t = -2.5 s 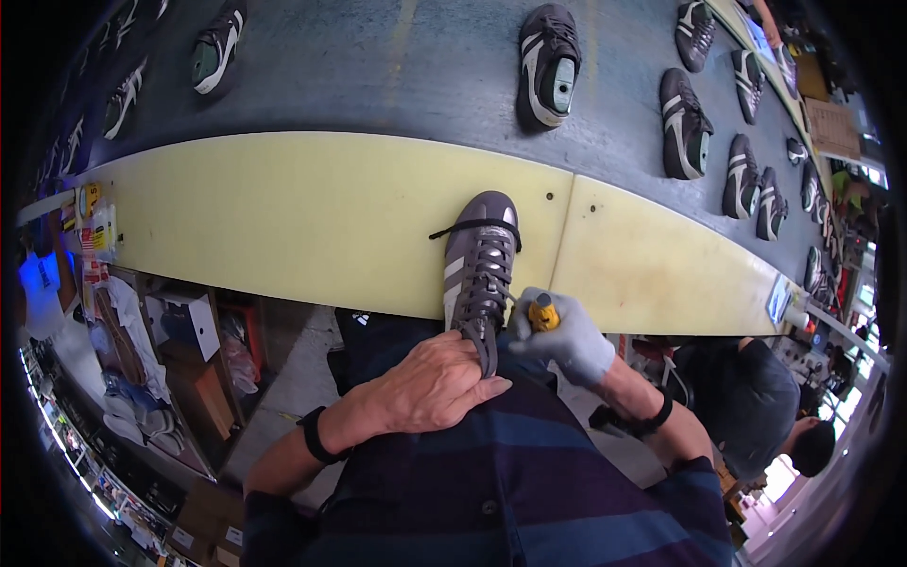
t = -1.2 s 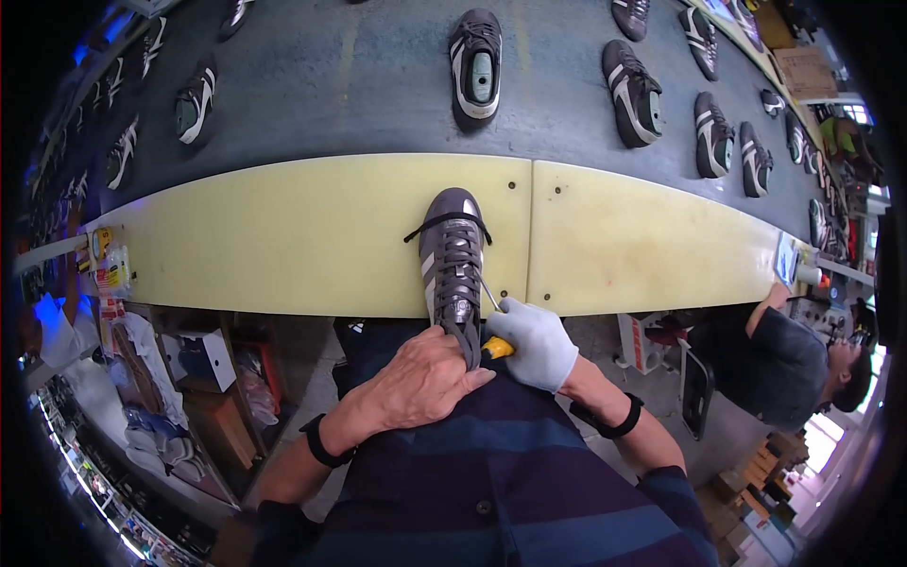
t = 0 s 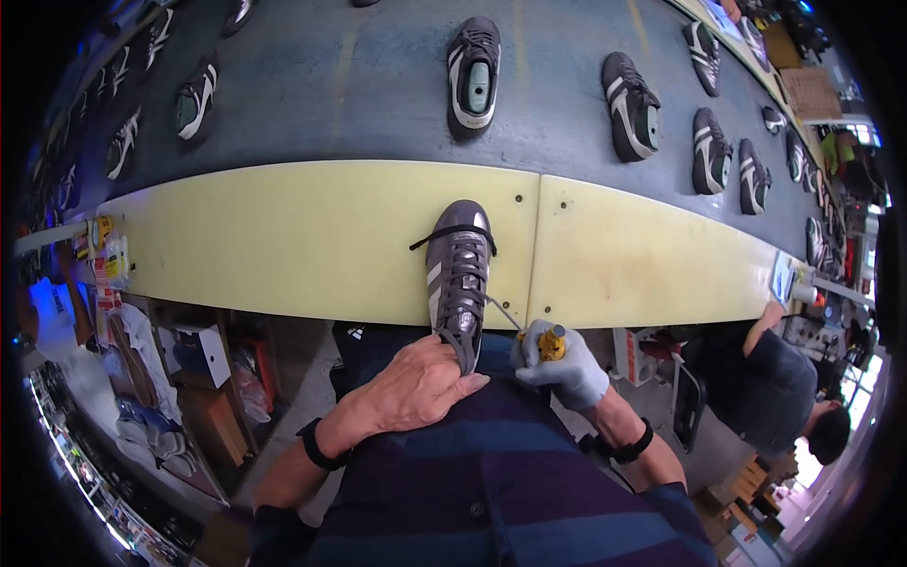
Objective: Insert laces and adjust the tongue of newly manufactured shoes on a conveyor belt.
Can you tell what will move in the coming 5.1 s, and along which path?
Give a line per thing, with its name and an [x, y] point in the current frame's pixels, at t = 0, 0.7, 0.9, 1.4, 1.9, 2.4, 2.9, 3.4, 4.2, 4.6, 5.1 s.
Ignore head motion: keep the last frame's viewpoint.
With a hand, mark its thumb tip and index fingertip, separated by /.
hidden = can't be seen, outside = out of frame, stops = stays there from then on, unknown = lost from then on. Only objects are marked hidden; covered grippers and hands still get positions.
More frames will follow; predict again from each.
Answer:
gray sneaker with white stripes: [459, 281] [457, 276] [460, 276] [465, 277] [467, 279] [465, 281] [477, 282] [483, 286] [480, 287] [480, 293] [517, 285]
yellow-handled lace hook tool: [547, 343] [523, 325] [529, 349] [515, 363] [516, 367] [536, 377] [516, 372] [529, 375] [561, 374] [547, 397] [555, 291]
left hand: [482, 386]/[454, 386] [481, 382]/[451, 383] [481, 386]/[449, 386] [489, 389]/[458, 389] [486, 393]/[459, 394] [484, 400]/[456, 398] [496, 411]/[468, 409] [502, 417]/[479, 412] [503, 426]/[471, 421] [479, 431]/[449, 428] [515, 264]/[494, 309]
right hand: [522, 375]/[531, 362] [497, 367]/[501, 353] [502, 373]/[506, 359] [509, 377]/[509, 364] [516, 368]/[508, 356] [522, 397]/[518, 380] [521, 375]/[514, 366] [529, 379]/[522, 370] [543, 395]/[544, 379] [553, 398]/[538, 392] [557, 305]/[555, 268]

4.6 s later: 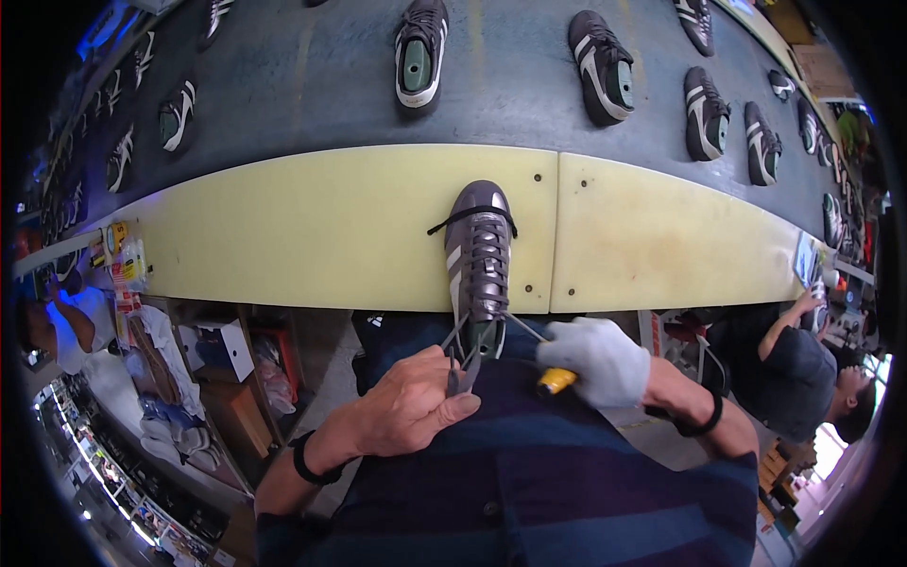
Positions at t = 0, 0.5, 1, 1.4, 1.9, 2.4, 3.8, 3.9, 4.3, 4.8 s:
gray sneaker with white stripes: [479, 266] [515, 253] [509, 257] [499, 260] [496, 272] [505, 272] [514, 274] [518, 278] [520, 271] [522, 281]
yellow-handled lace hook tool: [556, 376] [567, 265] [607, 274] stops
left hand: [477, 406]/[449, 403] [503, 233]/[489, 281] [492, 371]/[458, 412] [454, 246]/[461, 243] [507, 298]/[505, 299] [491, 303]/[488, 296] [467, 296]/[455, 298] [474, 286]/[470, 294] [525, 295]/[512, 292] [512, 303]/[500, 299]
right hand: [560, 376]/[544, 369] [565, 281]/[561, 243] [475, 369]/[471, 362] [522, 269]/[521, 262] [537, 298]/[534, 268] [521, 308]/[511, 290] [547, 319]/[535, 315] [545, 325]/[528, 325] [542, 298]/[523, 289] [555, 300]/[556, 298]

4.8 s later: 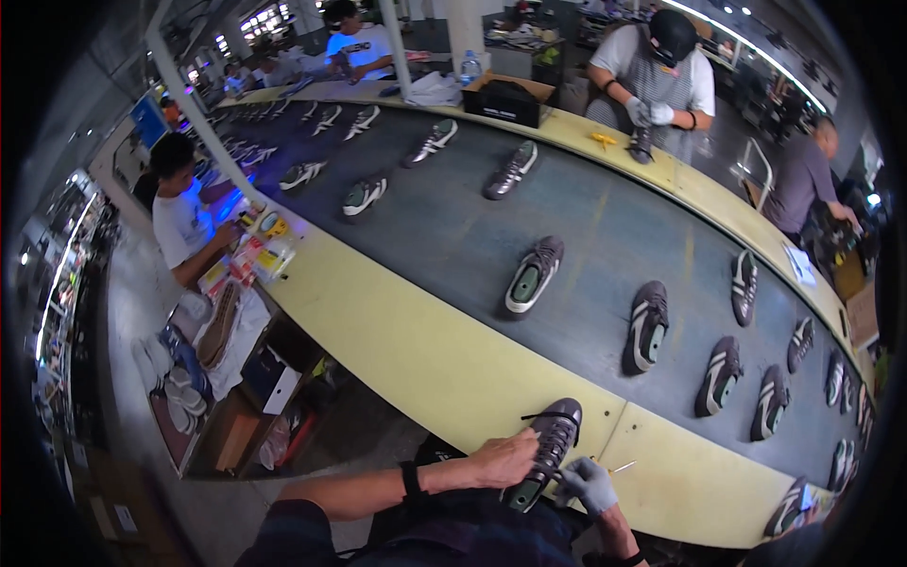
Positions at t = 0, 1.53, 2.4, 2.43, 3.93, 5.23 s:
gray sneaker with white stripes: [546, 451] [485, 236] stops
gray sneaker with white stripes: [534, 275] [533, 260] [571, 496] [568, 495] [584, 452] [615, 452]
short black lace strip: [554, 415] hidden [572, 432] [571, 434] [582, 425] [582, 425]
left hand: [531, 465]/[524, 461] [462, 327]/[460, 316] [553, 427]/[553, 419] [553, 430]/[552, 421] [565, 479]/[567, 468] [581, 525]/[558, 525]
right hand: [559, 478]/[560, 479] [503, 290]/[535, 293] [553, 552]/[582, 526] [549, 550]/[581, 524] [576, 470]/[581, 462] [623, 496]/[645, 472]

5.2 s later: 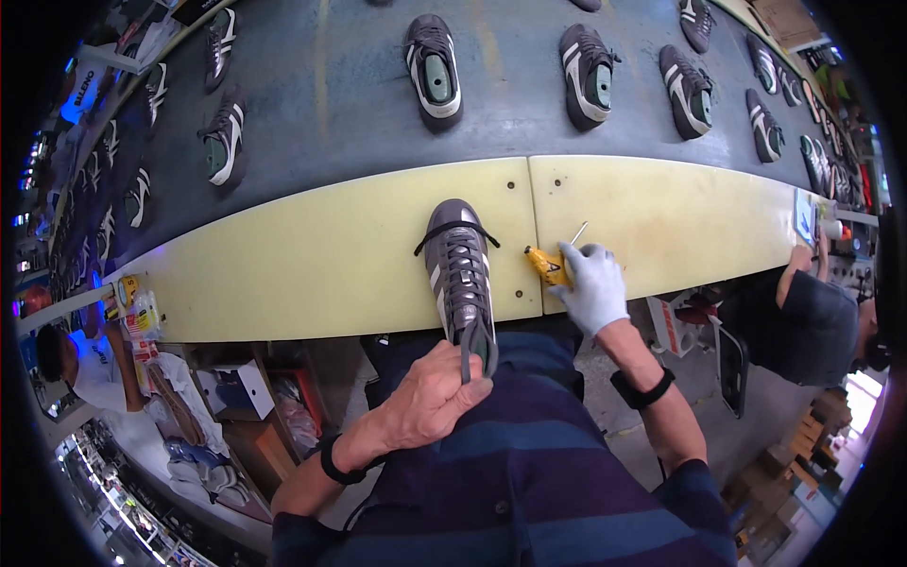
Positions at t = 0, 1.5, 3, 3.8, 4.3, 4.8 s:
yellow-handled lace hook tool: [548, 265] [536, 350] [594, 261] stops
left hand: [488, 387]/[467, 390] [497, 405]/[473, 415] [462, 305]/[460, 299] [415, 274]/[432, 300] [428, 301]/[419, 306] [470, 308]/[460, 308]
right hand: [561, 278]/[569, 241] [534, 355]/[528, 348] [476, 287]/[465, 275] [476, 292]/[470, 278] [511, 315]/[511, 320] [484, 306]/[469, 301]

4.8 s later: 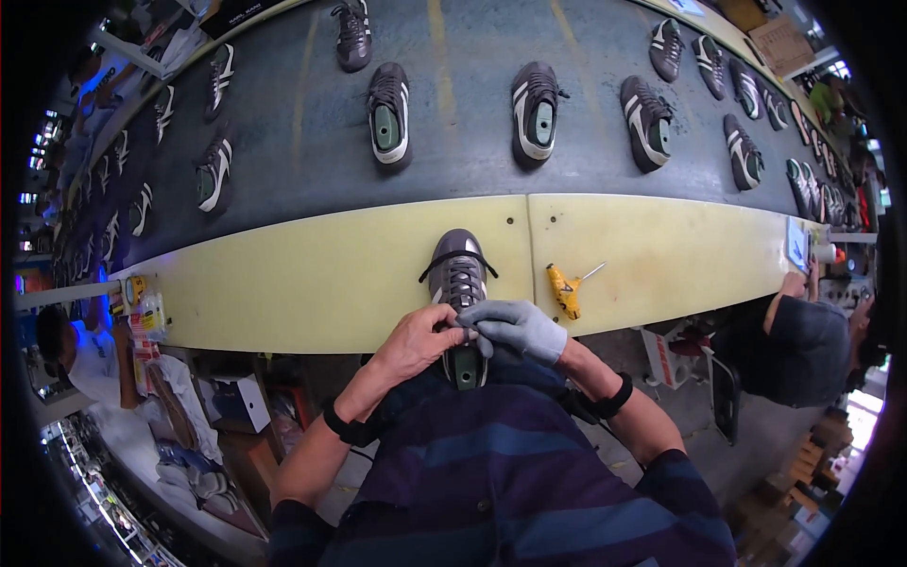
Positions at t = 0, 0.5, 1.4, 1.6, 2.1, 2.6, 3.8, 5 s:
gray sneaker with white stripes: [461, 302] [458, 298] [469, 310] [467, 305] [351, 308] [297, 131] stops
gray sneaker with white stripes: [388, 113] [388, 113] [388, 113] [388, 113] [388, 113] [367, 103] [533, 338] [553, 286]
short black lace strip: [458, 254] [458, 254] [458, 254] [458, 254] [470, 258] [462, 254] [517, 272] [519, 252]
left hand: [464, 330]/[455, 331] [463, 333]/[459, 338] [475, 371]/[437, 328] [487, 374]/[437, 324] [325, 344]/[334, 311] [314, 215]/[303, 199] [492, 268]/[487, 265] [544, 353]/[539, 328]
right hand: [477, 328]/[463, 324] [472, 333]/[476, 321] [511, 321]/[512, 318] [506, 323]/[505, 323] [503, 295]/[503, 298] [365, 144]/[396, 130] [534, 390]/[562, 342] [576, 275]/[565, 278]

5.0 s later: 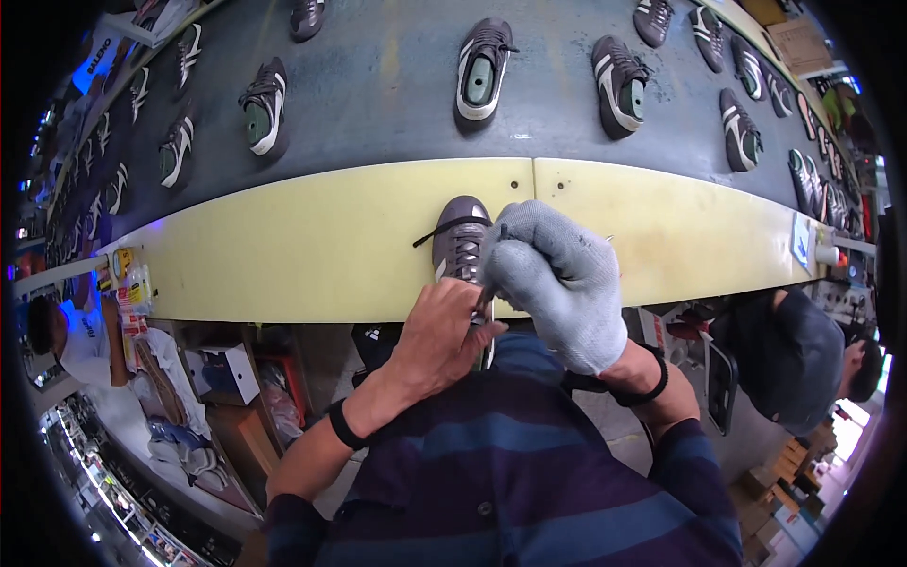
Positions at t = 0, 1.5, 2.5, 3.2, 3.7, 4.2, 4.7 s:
gray sneaker with white stripes: [462, 262] [469, 261] [493, 261] [503, 261] [518, 255] [520, 224] [521, 258]
yellow-handled lace hook tool: hidden [513, 330] [551, 333] [535, 373] [547, 379] [592, 284] [592, 284]
left hand: [490, 332]/[485, 304] [494, 388]/[458, 400] [513, 393]/[473, 405] [517, 387]/[480, 401] [530, 390]/[483, 409] [571, 277]/[546, 283] [497, 317]/[487, 286]
right hand: [496, 251]/[488, 253] [524, 319]/[516, 310] [545, 336]/[536, 325] [548, 364]/[538, 357] [554, 373]/[543, 361] [536, 314]/[531, 285] [511, 294]/[499, 310]

